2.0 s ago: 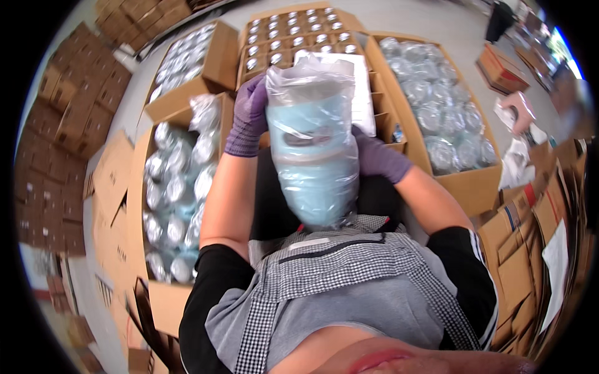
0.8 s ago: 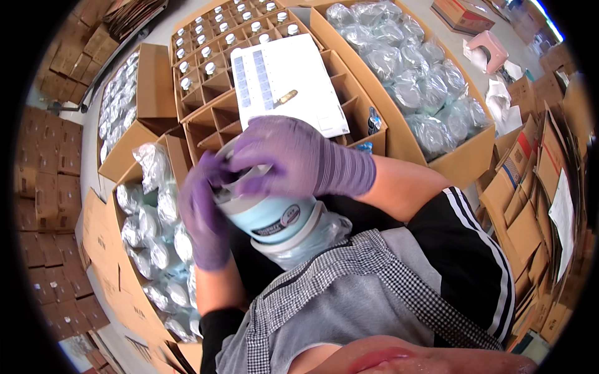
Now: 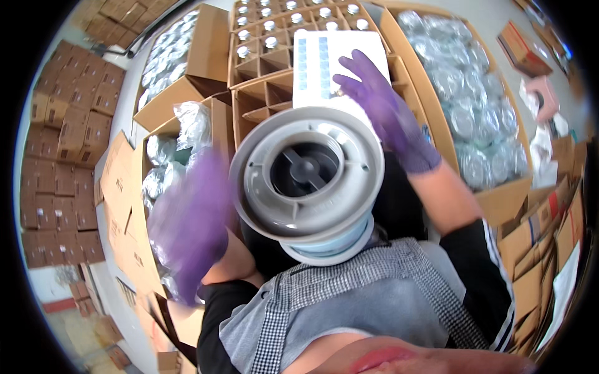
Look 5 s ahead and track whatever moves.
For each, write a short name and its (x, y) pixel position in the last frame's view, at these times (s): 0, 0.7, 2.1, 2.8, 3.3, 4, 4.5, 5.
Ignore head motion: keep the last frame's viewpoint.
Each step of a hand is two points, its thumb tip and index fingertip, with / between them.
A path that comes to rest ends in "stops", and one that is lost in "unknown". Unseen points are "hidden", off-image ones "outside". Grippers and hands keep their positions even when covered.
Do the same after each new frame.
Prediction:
gray thermos base with black center: (306, 171) (262, 49) (271, 73) (283, 71) (272, 77) (263, 84) (279, 82) (302, 72)
left hand: (173, 283)/(207, 279) (196, 59)/(253, 26) (240, 68)/(279, 48) (256, 75)/(287, 52) (243, 74)/(288, 49) (229, 89)/(274, 54) (263, 84)/(294, 54) (301, 92)/(293, 47)
right hand: (359, 102)/(349, 55) outside (295, 87)/(279, 43) (292, 70)/(297, 51) (294, 97)/(293, 41) (279, 86)/(283, 62) (297, 97)/(285, 60) (299, 86)/(291, 56)

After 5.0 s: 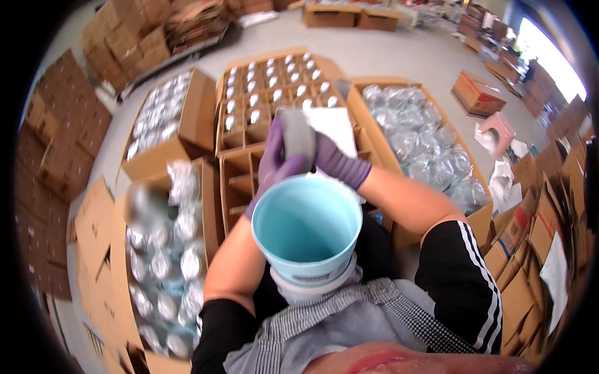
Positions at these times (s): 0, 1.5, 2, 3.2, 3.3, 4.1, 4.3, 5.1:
light blue thermos shell: (309, 238) (309, 238) (309, 238) (309, 238) (309, 238) (274, 183) (265, 178) (313, 249)
gray thermos base with black center: (298, 140) (343, 163) stops
silver glass vacuum liner: hidden hidden hidden (236, 124) (230, 119) (379, 128) (414, 151) (424, 144)
white printed paper sheet: (329, 138) (314, 161) (317, 151) (315, 151) (324, 151) stops
left hand: (298, 155)/(293, 121) (292, 164)/(290, 159) (311, 179)/(314, 176) (233, 113)/(228, 109) (225, 96)/(218, 91) (232, 151)/(226, 152) (226, 118)/(225, 122) (324, 240)/(309, 236)
right hand: (293, 152)/(287, 128) (341, 162)/(341, 142) (343, 155)/(346, 140) (320, 121)/(320, 110) (303, 113)/(303, 105) (399, 128)/(407, 119) (427, 151)/(429, 145) (461, 136)/(449, 122)

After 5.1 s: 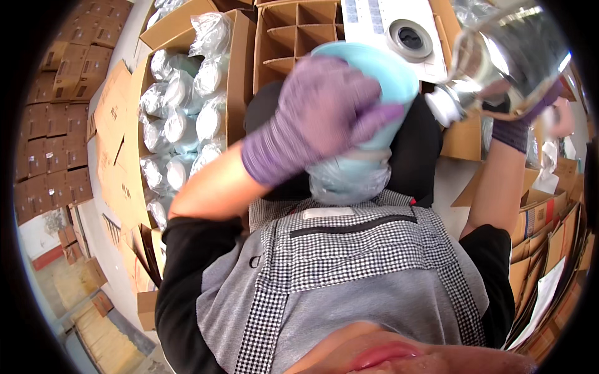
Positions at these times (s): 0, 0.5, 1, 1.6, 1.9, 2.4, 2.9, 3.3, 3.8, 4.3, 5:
light blue thermos shell: (367, 117) (365, 149) (373, 150) (368, 141) (370, 130) (370, 126) (370, 126) (368, 132) (371, 120) (366, 102) (373, 101)
gray thermos base with black center: (409, 39) (409, 39) (409, 39) (409, 39) (409, 39) (402, 41) outside (381, 47) (390, 43) (382, 28) (399, 33)
silver glass vacuum liner: (505, 64) (398, 29) (386, 65) (372, 70) (378, 69) (375, 69) (380, 69) hidden hidden hidden hidden
left hand: (383, 110)/(363, 98) (406, 65)/outside (379, 134)/(350, 7) (341, 111)/(345, 30) (353, 94)/(378, 35) (356, 91)/(353, 35) outside (321, 85)/(341, 27) (407, 54)/(389, 30) outside/(350, 4) (414, 29)/(393, 12)
right hand: (548, 85)/(537, 63) (465, 19)/outside (427, 128)/(415, 47) (422, 74)/(394, 33) (433, 69)/(395, 33) (395, 41)/(404, 27) outside (464, 34)/(413, 13) (411, 8)/(368, 6) (437, 8)/(401, 6) (428, 23)/(410, 22)

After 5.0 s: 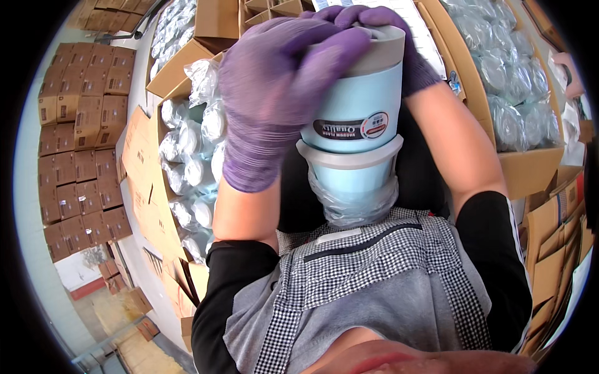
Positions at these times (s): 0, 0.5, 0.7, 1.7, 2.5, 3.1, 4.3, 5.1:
light blue thermos shell: (354, 129) (348, 137) (343, 140) (342, 131) (344, 128) (358, 134) (344, 122) (326, 142)
gray thermos base with black center: (360, 49) (351, 52) (330, 56) (327, 50) (344, 41) (376, 31) (338, 39) (296, 75)
left hand: (357, 47)/(336, 33) (315, 42)/(314, 35) (257, 53)/(293, 23) (274, 51)/(299, 26) (323, 51)/(328, 33) (378, 40)/(360, 50) (313, 23)/(312, 30) (231, 63)/(277, 60)
right hand: (387, 25)/(366, 32) (357, 7)/(325, 28) (396, 16)/(360, 32) (377, 7)/(349, 24) (368, 8)/(326, 18) (340, 16)/(315, 26) outside/(328, 20) (331, 53)/(324, 36)

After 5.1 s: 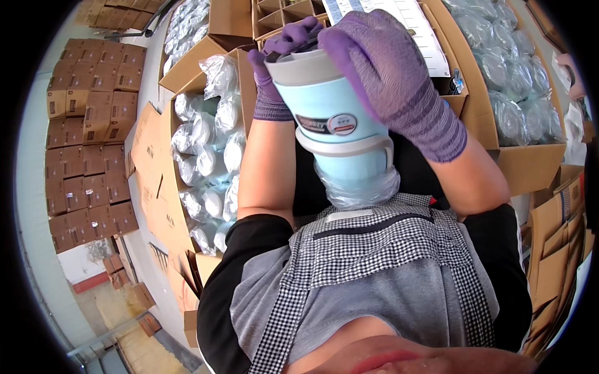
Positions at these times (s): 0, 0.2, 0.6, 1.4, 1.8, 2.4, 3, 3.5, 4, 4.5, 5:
light blue thermos shell: (337, 126) (354, 108) (339, 119) (349, 180) (344, 178) (393, 133) (357, 121) (370, 130) (359, 106) (367, 145) (360, 104)
gray thermos base with black center: (311, 62) (346, 35) (313, 54) (341, 110) (336, 111) (421, 35) (341, 32) (381, 39) (337, 45) (345, 39) (355, 34)
left hand: (251, 51)/(294, 50) (299, 28)/(322, 20) (251, 41)/(287, 55) (324, 116)/(337, 70) (335, 81)/(320, 74) (370, 33)/(393, 20) (290, 5)/(334, 12) (371, 45)/(361, 46) (255, 19)/(314, 7) (409, 39)/(394, 20) (300, 24)/(337, 21)
right hand: (342, 44)/(336, 29) outside/(353, 19) (333, 24)/(330, 26) (416, 48)/(354, 23) (383, 47)/(352, 52) outside/(405, 3) (401, 19)/(366, 8) (369, 6)/(367, 38) (354, 18)/(335, 8) (344, 6)/(316, 15) outside/(361, 5)

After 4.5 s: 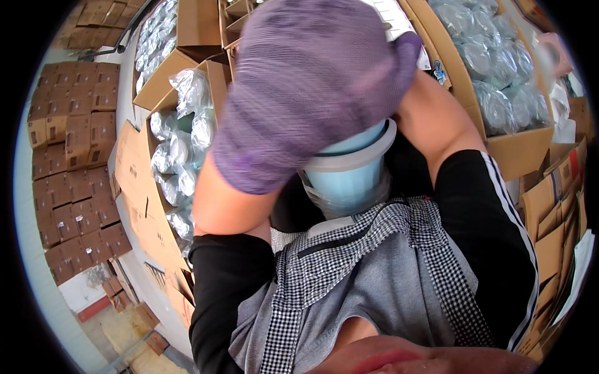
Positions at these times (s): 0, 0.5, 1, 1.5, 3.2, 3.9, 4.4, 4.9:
light blue thermos shell: (346, 164) (337, 125) (335, 125) (334, 126) (331, 124) (333, 130) (326, 128) (335, 119)
gray thermos base with black center: (316, 50) (326, 44) (331, 42) (315, 46) (316, 45) (302, 53) (307, 50) (331, 37)
left hand: (390, 47)/(371, 24) (262, 41)/(306, 30) (292, 44)/(312, 34) (270, 22)/(309, 18) (244, 30)/(282, 24) (224, 39)/(263, 61) (258, 37)/(286, 37) (305, 31)/(311, 28)
right hand: (314, 8)/(283, 22) outside/(333, 8) (332, 7)/(298, 16) (347, 22)/(328, 18) (337, 17)/(330, 15) (330, 14)/(329, 26) (340, 25)/(320, 38) (348, 0)/(324, 21)

